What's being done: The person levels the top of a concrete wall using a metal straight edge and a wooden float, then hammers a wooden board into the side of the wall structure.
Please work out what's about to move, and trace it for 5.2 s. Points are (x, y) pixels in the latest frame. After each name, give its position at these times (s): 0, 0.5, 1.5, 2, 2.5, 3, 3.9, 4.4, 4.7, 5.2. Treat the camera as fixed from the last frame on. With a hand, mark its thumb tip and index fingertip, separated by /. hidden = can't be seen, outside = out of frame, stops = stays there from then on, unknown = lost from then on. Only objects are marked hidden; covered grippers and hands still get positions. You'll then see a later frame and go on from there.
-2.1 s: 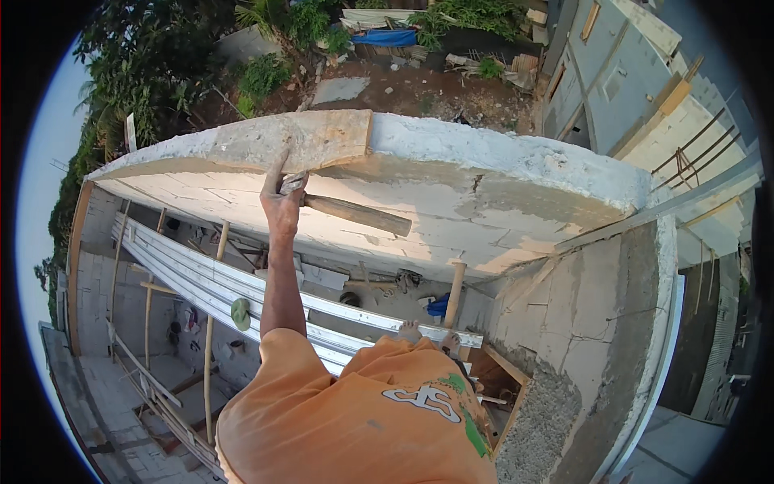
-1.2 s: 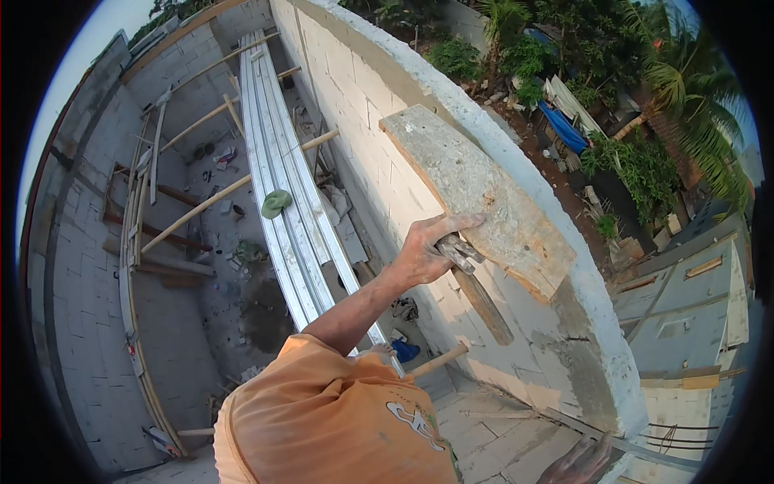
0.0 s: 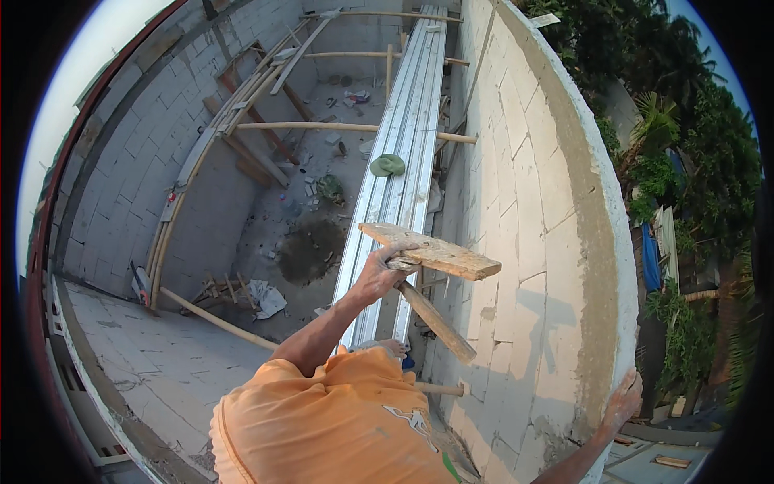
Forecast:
cement-stained wooden board: (429, 250) (462, 286) (432, 278) (461, 323) (464, 332) (474, 332) (523, 307) (564, 346) stops
claw hammer with wooden handle: (423, 309) (450, 342) (511, 401) (524, 377) (522, 370) (538, 364) (572, 409) (634, 421) (634, 416) (644, 390)
left hand: (418, 266)/(416, 249) (450, 311)/(462, 288) (429, 293)/(430, 277) (452, 323)/(455, 315) (458, 329)/(460, 323) (449, 311)/(448, 276) (520, 279)/(488, 289) (572, 315)/(540, 314) (575, 321)/(544, 314) (576, 322)/(550, 315)
right hand: (633, 372)/(633, 375) (448, 377)/(473, 360) (480, 396)/(487, 392) (522, 367)/(532, 342) (509, 354)/(528, 344) (537, 341)/(548, 336) (570, 393)/(581, 390) (629, 409)/(640, 405) (635, 402)/(646, 396) (640, 380)/(652, 378)

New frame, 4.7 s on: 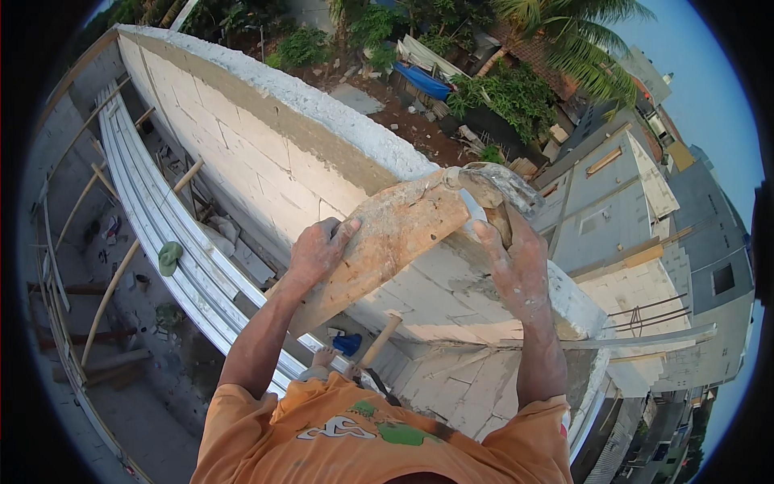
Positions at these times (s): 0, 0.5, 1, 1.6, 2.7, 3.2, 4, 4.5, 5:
claw hammer with wooden handle: (502, 230) (485, 200) (490, 192) (508, 180) (477, 195) (476, 195) (469, 203) (457, 213) (457, 213)
right hand: (484, 224)/(494, 202) (468, 200)/(482, 181) (474, 193)/(492, 177) (475, 184)/(491, 169) (464, 202)/(480, 189) (456, 207)/(476, 196) (466, 200)/(482, 187) (445, 216)/(459, 207) (447, 217)/(460, 207)

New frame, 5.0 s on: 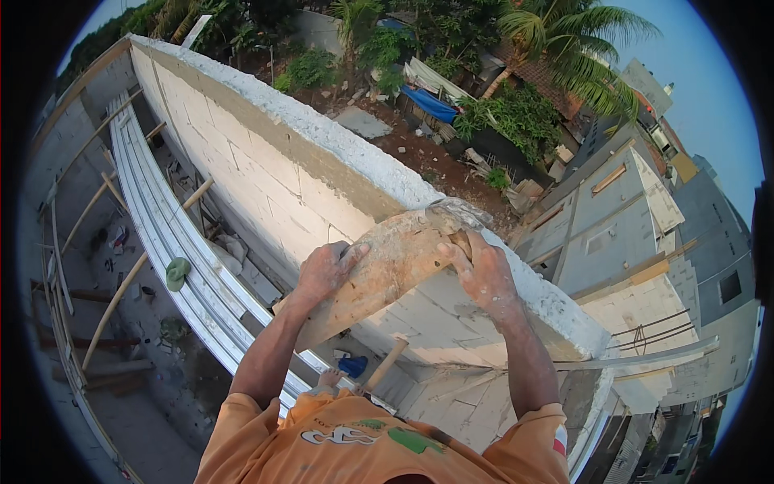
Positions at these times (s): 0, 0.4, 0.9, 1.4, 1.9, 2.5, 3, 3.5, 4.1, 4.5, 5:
cement-stained wooden board: (380, 269) (335, 246) (377, 295) (404, 325) (459, 337) (604, 410) (617, 431) (621, 419) stops
claw hammer with wooden handle: (461, 242) (490, 297) (473, 303) (479, 324) (544, 359) outside outside outside outside stops
left hand: (366, 247)/(351, 262) (338, 261)/(361, 277) (370, 307)/(397, 317) (383, 317)/(413, 321) (453, 362)/(459, 343) (593, 425)/(596, 414) (609, 443)/(611, 433) (616, 429)/(616, 423) (622, 425)/(620, 411) (624, 429)/(624, 414) (625, 430)/(621, 414)
right hand: (451, 245)/(464, 236) (477, 281)/(480, 275) (466, 288)/(457, 277) (470, 308)/(462, 310) (539, 344)/(549, 331) outside outside outside outside outside outside

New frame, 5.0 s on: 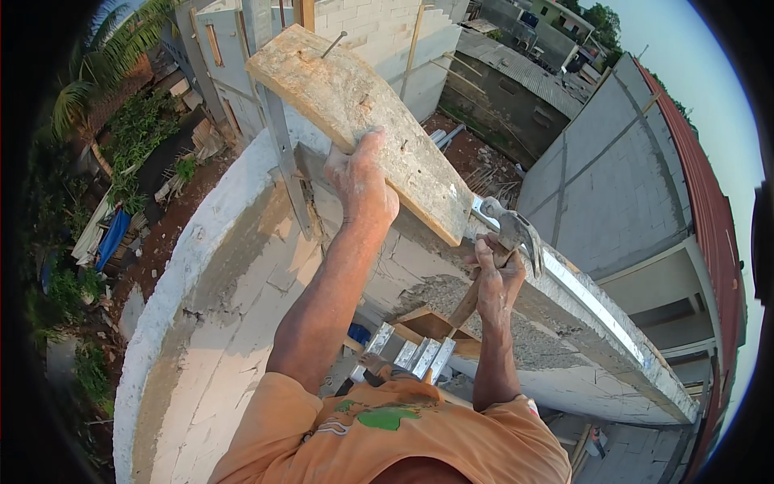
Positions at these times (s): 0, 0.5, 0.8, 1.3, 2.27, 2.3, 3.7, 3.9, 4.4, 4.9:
cement-stained wooden board: (369, 127) (365, 137) (308, 231) (304, 289) (308, 319) (305, 321) (225, 422) (260, 433) (285, 457) (255, 451)
claw hammer with wooden handle: (492, 263) (506, 276) (502, 288) (375, 280) (343, 298) (340, 299) (343, 330) (339, 333) (279, 341) (273, 389)
left hand: (383, 128)/(364, 123) (372, 159)/(366, 138) (313, 275)/(314, 245) (318, 333)/(312, 315) (319, 345)/(316, 334) (317, 346)/(314, 334) (212, 443)/(205, 426) (246, 447)/(243, 434) (285, 464)/(281, 456) (275, 455)/(270, 451)
right hand: (485, 241)/(489, 237) (499, 252)/(502, 245) (491, 267)/(495, 251) (341, 273)/(349, 271) (312, 282)/(317, 283) (311, 285)/(316, 285) (321, 324)/(321, 321) (316, 332)/(320, 331) (251, 349)/(249, 339) (272, 412)/(264, 397)

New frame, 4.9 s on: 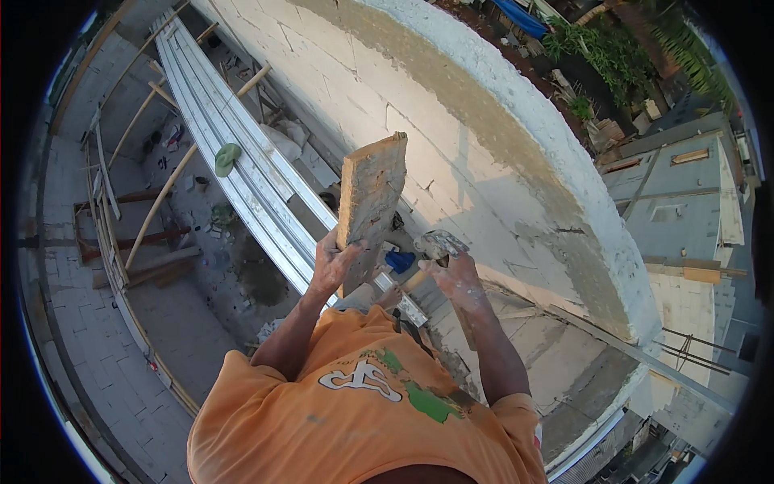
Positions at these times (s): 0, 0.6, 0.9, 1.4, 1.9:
cement-stained wooden board: (369, 212) (416, 227) (410, 231) (404, 245) (390, 270)
claw hammer with wooden handle: (450, 272) (438, 268) (438, 270) (434, 268) (422, 288)
left hand: (363, 244)/(365, 229) (389, 262)/(391, 239) (394, 269)/(395, 251) (381, 271)/(385, 244) (387, 271)/(375, 241)
right hand: (423, 262)/(436, 248) (429, 269)/(441, 261) (426, 277)/(440, 267) (424, 279)/(431, 268) (418, 302)/(423, 275)

